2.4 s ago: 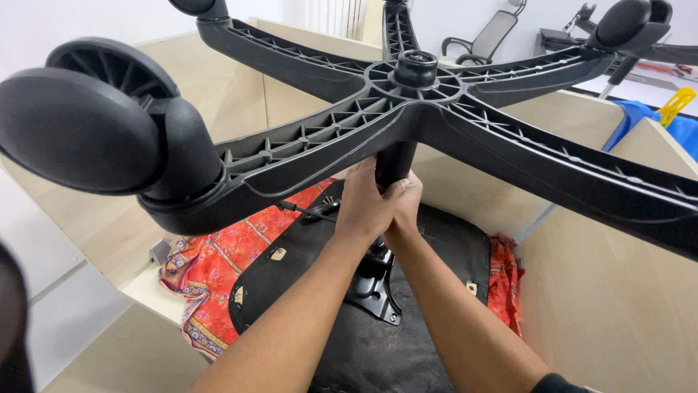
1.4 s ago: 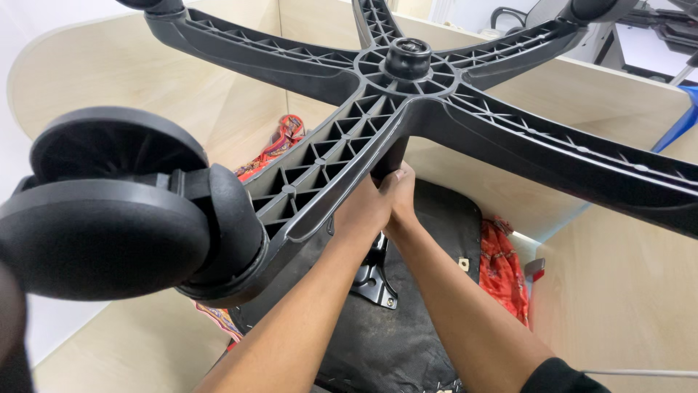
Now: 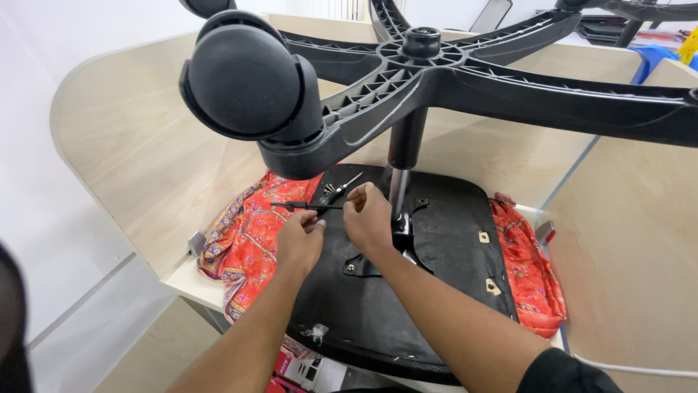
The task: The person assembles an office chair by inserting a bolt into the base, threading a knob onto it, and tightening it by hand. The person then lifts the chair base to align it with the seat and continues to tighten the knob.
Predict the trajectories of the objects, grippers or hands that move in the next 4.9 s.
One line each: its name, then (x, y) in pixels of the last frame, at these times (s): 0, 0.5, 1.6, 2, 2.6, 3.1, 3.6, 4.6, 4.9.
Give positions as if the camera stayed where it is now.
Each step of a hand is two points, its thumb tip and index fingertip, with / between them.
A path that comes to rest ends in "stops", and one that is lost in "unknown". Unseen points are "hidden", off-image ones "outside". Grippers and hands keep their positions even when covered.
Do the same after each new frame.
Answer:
black five-star chair base with casters: (421, 59) (421, 59) (421, 59) (421, 59) (421, 59) (421, 59) (432, 53) (436, 57) (436, 57)
black-handled screwdriver: (334, 195) (319, 205) (370, 177) (370, 218) (365, 225) (367, 218) (374, 217) (369, 222) (368, 224)
left hand: (321, 221)/(313, 214) (297, 227)/(290, 196) (327, 251)/(334, 240) (342, 281)/(343, 261) (342, 285)/(346, 264) (349, 251)/(345, 230) (390, 135)/(330, 107) (354, 141)/(342, 134) (370, 225)/(369, 201)
right hand: (350, 202)/(352, 198) (314, 193)/(312, 194) (354, 171)/(369, 175) (367, 211)/(376, 210) (363, 222)/(369, 213) (359, 219)/(368, 211) (369, 224)/(373, 214) (364, 230)/(373, 224) (368, 235)/(372, 207)

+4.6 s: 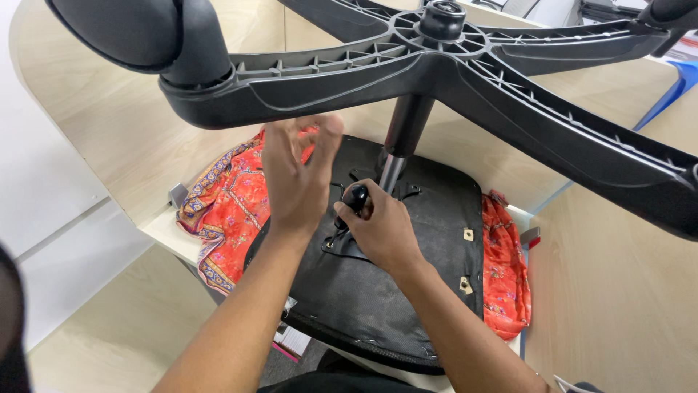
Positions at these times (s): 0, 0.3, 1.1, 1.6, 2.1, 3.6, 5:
left hand: (335, 120)/(327, 110) (345, 208)/(349, 183) (344, 203)/(344, 175) (344, 202)/(345, 172) (345, 191)/(342, 171) (344, 196)/(345, 170) (333, 195)/(337, 178)
right hand: (341, 211)/(352, 206) (344, 217)/(353, 189) (343, 214)/(345, 184) (341, 212)/(343, 183) (344, 208)/(344, 174) (346, 219)/(337, 185) (337, 211)/(339, 186)

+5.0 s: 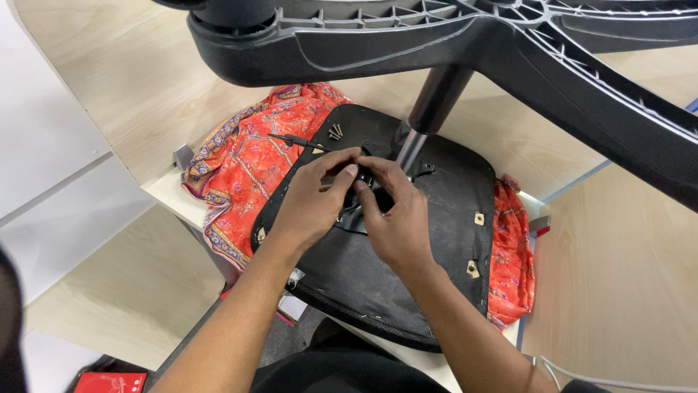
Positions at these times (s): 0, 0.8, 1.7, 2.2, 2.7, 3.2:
black-handled screwdriver: (361, 178) (347, 182) (365, 179) (366, 176) (362, 174) (360, 178)
left hand: (352, 168)/(356, 150) (360, 180)/(336, 135) (374, 186)/(363, 162) (373, 177)/(361, 152) (370, 180)/(359, 155) (370, 187)/(357, 166)
right hand: (355, 185)/(360, 159) (351, 198)/(347, 165) (365, 193)/(366, 162) (366, 193)/(367, 162) (363, 192)/(364, 159) (361, 197)/(360, 158)

